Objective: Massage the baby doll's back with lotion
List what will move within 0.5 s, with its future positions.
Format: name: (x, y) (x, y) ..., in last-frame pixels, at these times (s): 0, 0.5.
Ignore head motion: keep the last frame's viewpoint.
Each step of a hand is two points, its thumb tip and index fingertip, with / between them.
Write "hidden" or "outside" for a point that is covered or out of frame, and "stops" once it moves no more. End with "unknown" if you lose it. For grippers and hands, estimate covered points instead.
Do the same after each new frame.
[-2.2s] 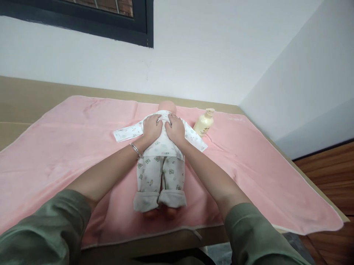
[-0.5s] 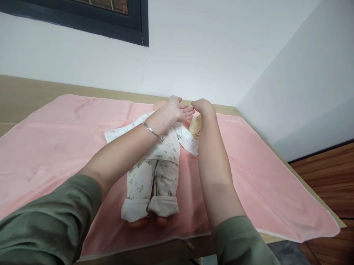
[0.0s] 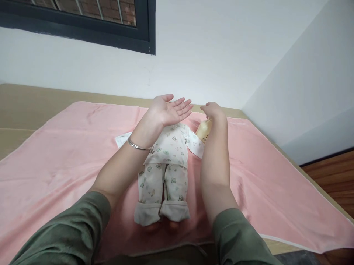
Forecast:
right hand: (202, 107)/(205, 106) (206, 103)/(211, 100)

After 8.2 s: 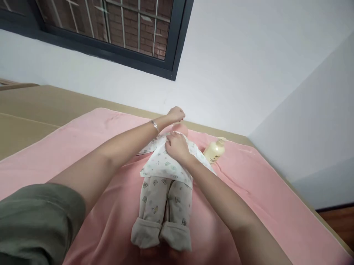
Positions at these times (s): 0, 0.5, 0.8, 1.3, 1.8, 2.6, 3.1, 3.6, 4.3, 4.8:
left hand: (183, 119)/(184, 120) (172, 134)/(176, 134) (171, 136)/(175, 135) (175, 142)/(178, 136) (177, 143)/(177, 138) (175, 137)/(175, 136) (175, 144)/(176, 137) (177, 146)/(178, 140) (175, 141)/(175, 136) (175, 146)/(179, 137)
right hand: (168, 140)/(166, 137) (171, 150)/(172, 138) (172, 149)/(175, 138) (179, 143)/(184, 138) (181, 142)/(185, 140) (178, 150)/(179, 141) (179, 145)/(182, 140) (179, 144)/(184, 138) (179, 144)/(183, 137) (178, 146)/(180, 139)

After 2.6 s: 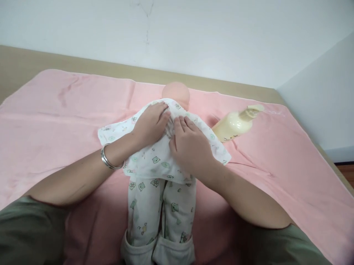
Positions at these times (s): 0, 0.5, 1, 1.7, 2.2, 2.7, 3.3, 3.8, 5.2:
left hand: (168, 111)/(170, 106) (168, 122)/(170, 108) (172, 126)/(175, 113) (169, 117)/(169, 105) (168, 125)/(175, 108) (170, 123)/(171, 109) (171, 121)/(170, 109) (173, 125)/(174, 113) (165, 118)/(171, 110)
right hand: (173, 133)/(176, 116) (175, 124)/(181, 112) (176, 121)/(183, 108) (176, 121)/(182, 106) (175, 125)/(178, 111) (176, 120)/(182, 107) (176, 122)/(181, 108) (178, 118)/(183, 105) (177, 122)/(173, 101)

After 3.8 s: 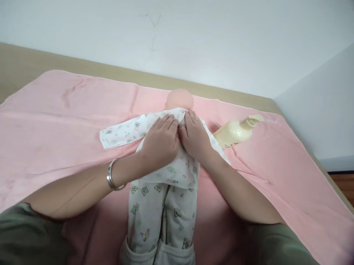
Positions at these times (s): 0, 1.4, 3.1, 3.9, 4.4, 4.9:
left hand: (177, 130)/(177, 119) (169, 123)/(174, 115) (169, 122)/(171, 113) (170, 123)/(173, 114) (170, 123)/(170, 114) (222, 107)/(220, 107)
right hand: (181, 123)/(186, 111) (181, 128)/(178, 107) unknown

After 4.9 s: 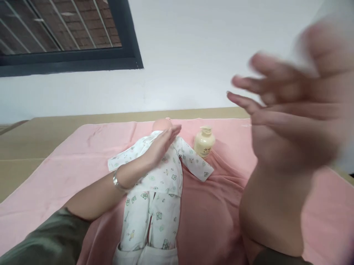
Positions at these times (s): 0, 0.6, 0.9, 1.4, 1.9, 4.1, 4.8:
left hand: (170, 126)/(180, 125) (167, 116)/(184, 124) (146, 122)/(165, 126) (122, 108)/(142, 108) (130, 118)/(150, 115) (115, 118)/(152, 113) (138, 128)/(165, 122)

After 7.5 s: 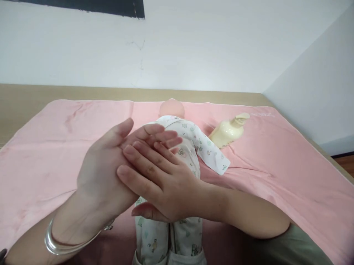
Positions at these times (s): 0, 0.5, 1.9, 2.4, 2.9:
baby doll in white patterned pajamas: (185, 158) (185, 158) (167, 180) (166, 182) (166, 183)
right hand: (127, 220)/(116, 170) (157, 159)/(152, 150) (165, 144)/(157, 130) (165, 149)/(163, 133) (169, 145)/(168, 128)

